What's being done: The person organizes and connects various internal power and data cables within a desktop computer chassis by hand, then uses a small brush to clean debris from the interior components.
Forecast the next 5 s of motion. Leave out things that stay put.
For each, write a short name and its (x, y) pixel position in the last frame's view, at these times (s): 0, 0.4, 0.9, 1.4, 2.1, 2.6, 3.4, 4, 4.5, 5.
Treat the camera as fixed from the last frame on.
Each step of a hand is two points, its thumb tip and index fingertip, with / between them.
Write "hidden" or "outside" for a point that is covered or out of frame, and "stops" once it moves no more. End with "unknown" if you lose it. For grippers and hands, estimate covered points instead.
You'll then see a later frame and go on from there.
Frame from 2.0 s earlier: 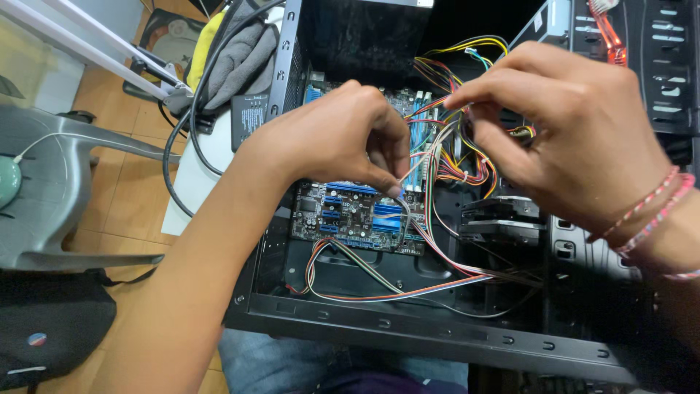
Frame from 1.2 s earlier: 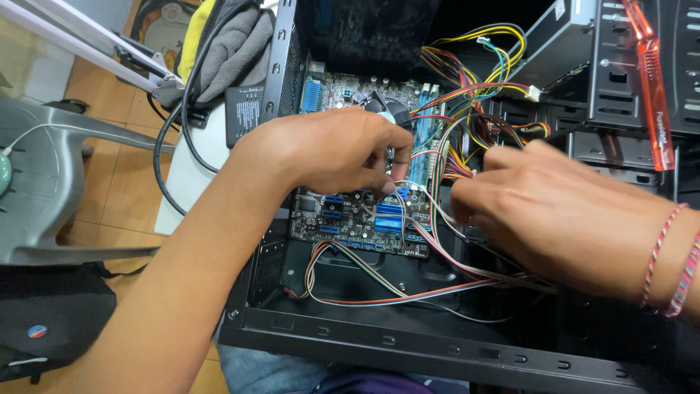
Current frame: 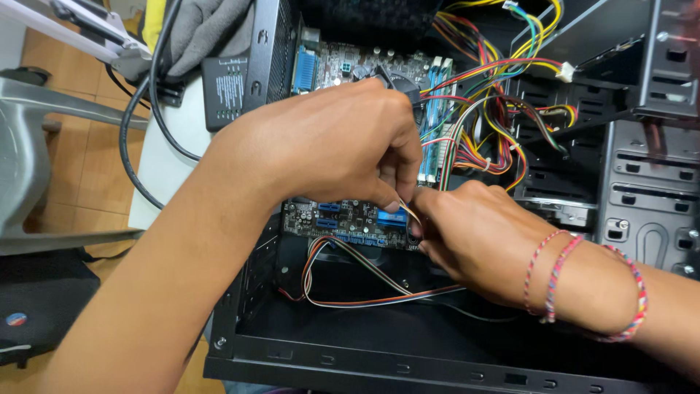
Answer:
left hand: (388, 205)/(406, 186) (380, 203)/(389, 191) (388, 201)/(398, 186) (389, 202)/(399, 190) (385, 199)/(394, 191) (386, 194)/(388, 187) (379, 193)/(380, 188) (385, 194)/(390, 182) (384, 205)/(394, 197) (387, 210)/(389, 197)
right hand: (421, 245)/(427, 233) (418, 249)/(428, 241) (415, 249)/(427, 235) (423, 245)/(419, 227) (428, 235)/(424, 221) (423, 247)/(422, 216) (424, 248)/(425, 216) (418, 251)/(413, 216) (421, 251)/(415, 220) (422, 255)/(420, 222)

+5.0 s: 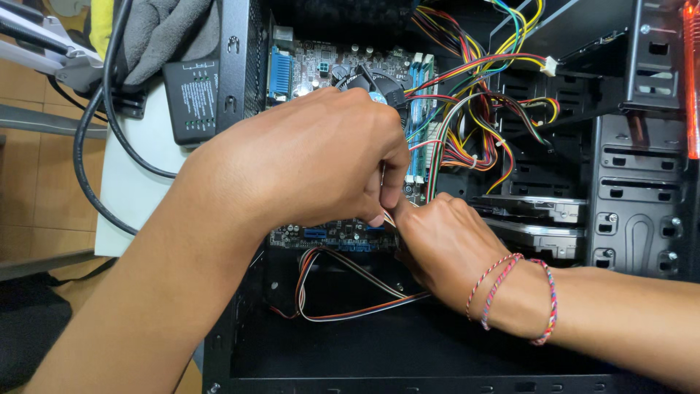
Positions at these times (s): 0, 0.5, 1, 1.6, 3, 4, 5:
orange and white wire bundle: (389, 219) (389, 220) (381, 249) hidden hidden (363, 229) (363, 229)
red and white wires with black connectors: (424, 143) (429, 142) (426, 145) hidden hidden (420, 160) (467, 84)
left hand: (372, 215)/(374, 200) (374, 217)/(378, 182) (367, 220)/(368, 195) (392, 200)/(398, 167) (392, 164)/(385, 165) (385, 146)/(386, 123) (469, 98)/(456, 74)
right hand: (410, 252)/(407, 218) (406, 256)/(388, 206) (423, 266)/(374, 231) (474, 297)/(451, 281) (481, 303)/(456, 287) (433, 169)/(438, 151) (456, 176)/(447, 116)

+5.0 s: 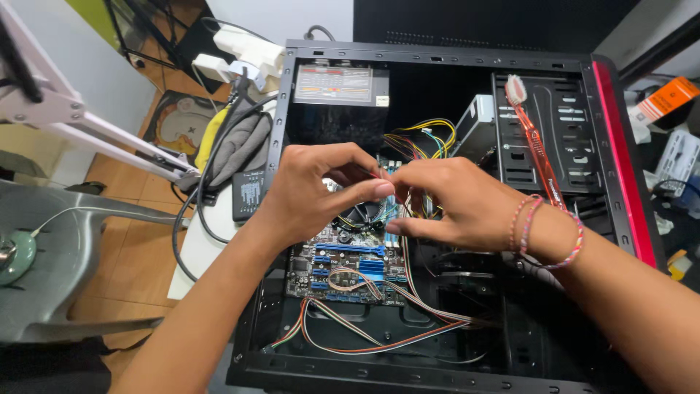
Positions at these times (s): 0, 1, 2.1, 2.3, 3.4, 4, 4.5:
red toothbrush: (533, 138) (533, 138) (469, 161) (457, 167) (535, 122) (525, 156) (525, 156)
red and white wires with black connectors: (389, 178) (394, 178) (390, 175) (385, 176) (398, 177) (400, 174) (343, 171)
left hand: (385, 184)/(381, 174) (381, 184)/(388, 177) (376, 186)/(371, 195) (376, 181)/(371, 192) (388, 175)/(375, 178) (368, 172)/(360, 180) (300, 165)/(300, 172)
right hand: (395, 229)/(388, 196) (584, 104)/(596, 108) (396, 171)/(385, 150) (399, 173)/(386, 156) (519, 110)/(527, 97) outside outside

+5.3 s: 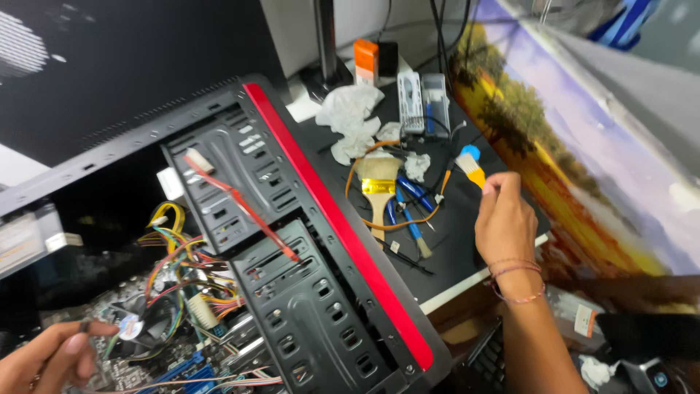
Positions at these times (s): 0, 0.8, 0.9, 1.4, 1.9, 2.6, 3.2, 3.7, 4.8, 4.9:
small yellow-handled brush: (478, 177) outside outside outside outside outside outside outside outside outside
red and white wires with black connectors: (153, 300) (59, 325) (47, 336) (52, 333) (54, 333) (61, 333) (42, 350) stops
left hand: (79, 335)/(101, 330) (29, 340)/(47, 323) (17, 344)/(37, 328) (26, 341)/(42, 322) (34, 341)/(40, 325) (43, 340)/(43, 321) (24, 349)/outside (15, 345)/outside (1, 348)/outside (2, 346)/outside
right hand: (488, 189)/(493, 183) outside (16, 241)/(17, 217) (4, 296)/(4, 279) (1, 298)/(7, 280) outside (13, 277)/(3, 263) (15, 293)/(9, 279) (22, 301)/(15, 287) (24, 282)/(17, 269)

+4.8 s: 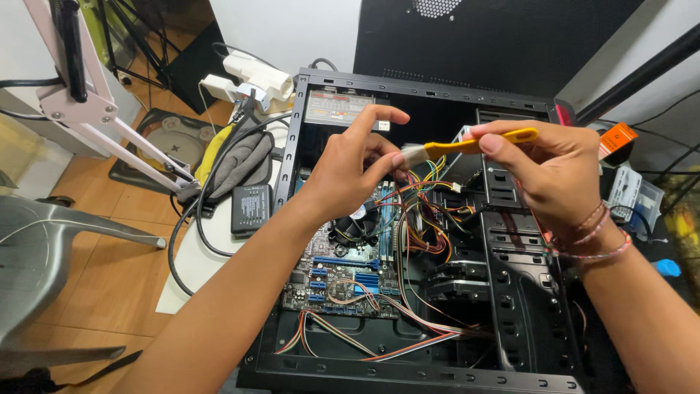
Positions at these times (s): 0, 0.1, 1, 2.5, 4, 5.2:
small yellow-handled brush: (466, 146) (477, 134) (465, 148) (470, 150) (524, 178) hidden
red and white wires with black connectors: (409, 175) (410, 175) (409, 176) (414, 180) (421, 184) (417, 190)
left hand: (397, 155)/(402, 121) (398, 155)/(402, 120) (398, 160)/(402, 131) (408, 179)/(406, 135) (417, 179)/(408, 165) (410, 184)/(406, 174)
right hand: (487, 141)/(478, 130) (498, 131)/(488, 121) (484, 145)/(476, 134) (485, 144)/(476, 136) (421, 204)/(429, 176) (418, 192)/(418, 179)

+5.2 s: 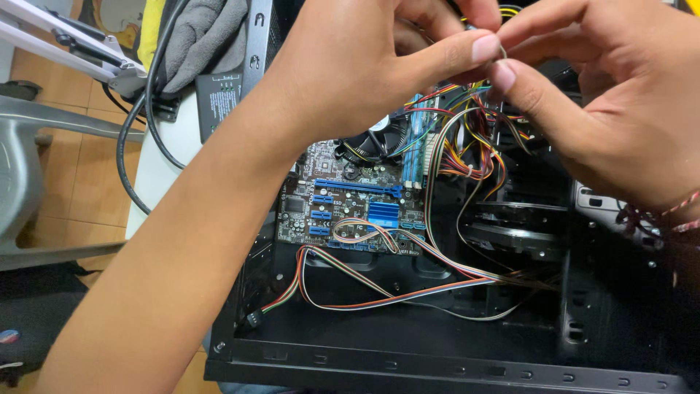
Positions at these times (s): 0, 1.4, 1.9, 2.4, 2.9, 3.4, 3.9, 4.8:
red and white wires with black connectors: (499, 60) (414, 188) (413, 191) (416, 191) (428, 179) (429, 176) (427, 176) (424, 183)
left hand: (488, 46)/(483, 24) (398, 208)/(389, 187) (400, 206)/(393, 183) (400, 207)/(387, 195) (402, 195)/(390, 189) (404, 199)/(391, 187) (406, 204)/(390, 191) (402, 209)/(389, 196)
right hand: (498, 65)/(504, 36) (428, 195)/(426, 171) (430, 199)/(428, 176) (433, 200)/(430, 180) (434, 194)/(436, 178) (429, 189)/(437, 174) (429, 191)/(436, 177) (437, 199)/(428, 170)

